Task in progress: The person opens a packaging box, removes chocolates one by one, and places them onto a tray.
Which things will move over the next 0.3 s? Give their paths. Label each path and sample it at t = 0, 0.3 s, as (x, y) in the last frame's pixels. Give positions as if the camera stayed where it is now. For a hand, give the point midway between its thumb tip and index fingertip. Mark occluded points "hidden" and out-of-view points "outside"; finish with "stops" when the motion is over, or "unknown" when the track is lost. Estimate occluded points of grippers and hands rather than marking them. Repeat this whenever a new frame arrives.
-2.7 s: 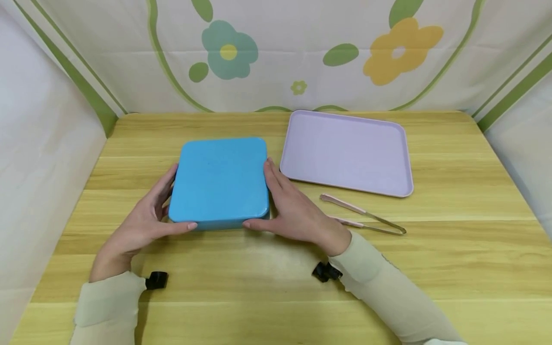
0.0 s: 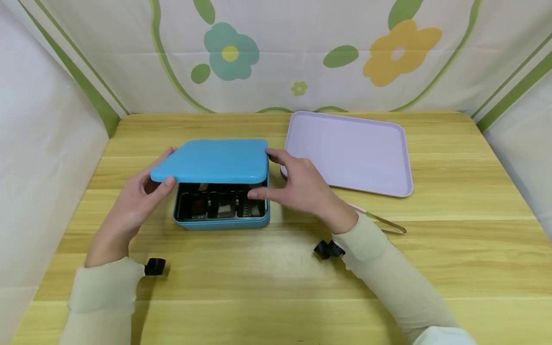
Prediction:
left hand: (170, 163) (172, 148)
right hand: (258, 169) (263, 150)

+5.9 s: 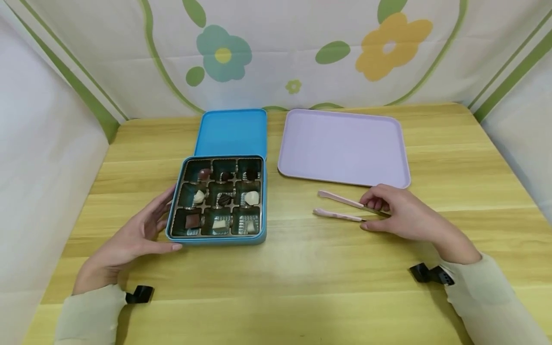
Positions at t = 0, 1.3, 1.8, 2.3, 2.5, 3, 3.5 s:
pink-tipped metal tongs: (356, 211) (356, 211) (355, 209) (351, 202) (346, 198) (319, 179) (289, 167)
right hand: (363, 218) (364, 216) (362, 215) (359, 207) (355, 203) (327, 183) (294, 169)

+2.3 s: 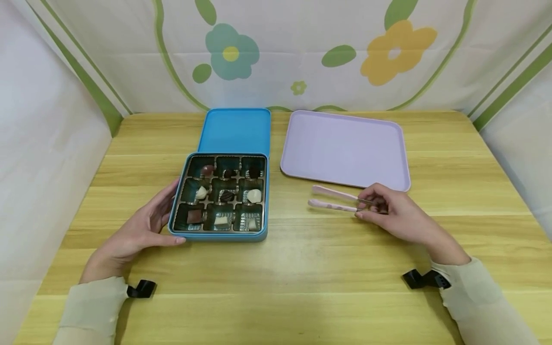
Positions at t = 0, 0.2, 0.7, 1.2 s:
pink-tipped metal tongs: (352, 203) (348, 199) (322, 179) (293, 166)
right hand: (359, 209) (356, 205) (329, 183) (298, 168)

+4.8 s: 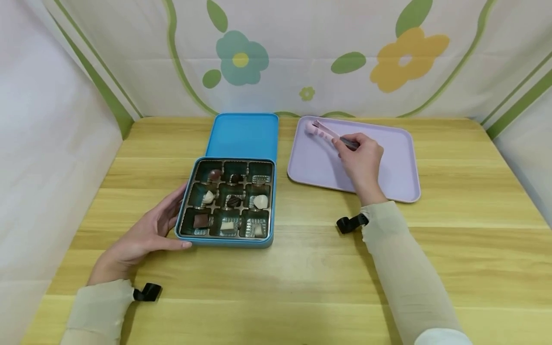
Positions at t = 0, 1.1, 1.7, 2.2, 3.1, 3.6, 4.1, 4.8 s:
pink-tipped metal tongs: (334, 137) (332, 139) (338, 130) (317, 149) (288, 190) (282, 190) (274, 192) (290, 180)
right hand: (339, 137) (337, 139) (343, 131) (323, 151) (291, 192) (284, 192) (277, 195) (295, 179)

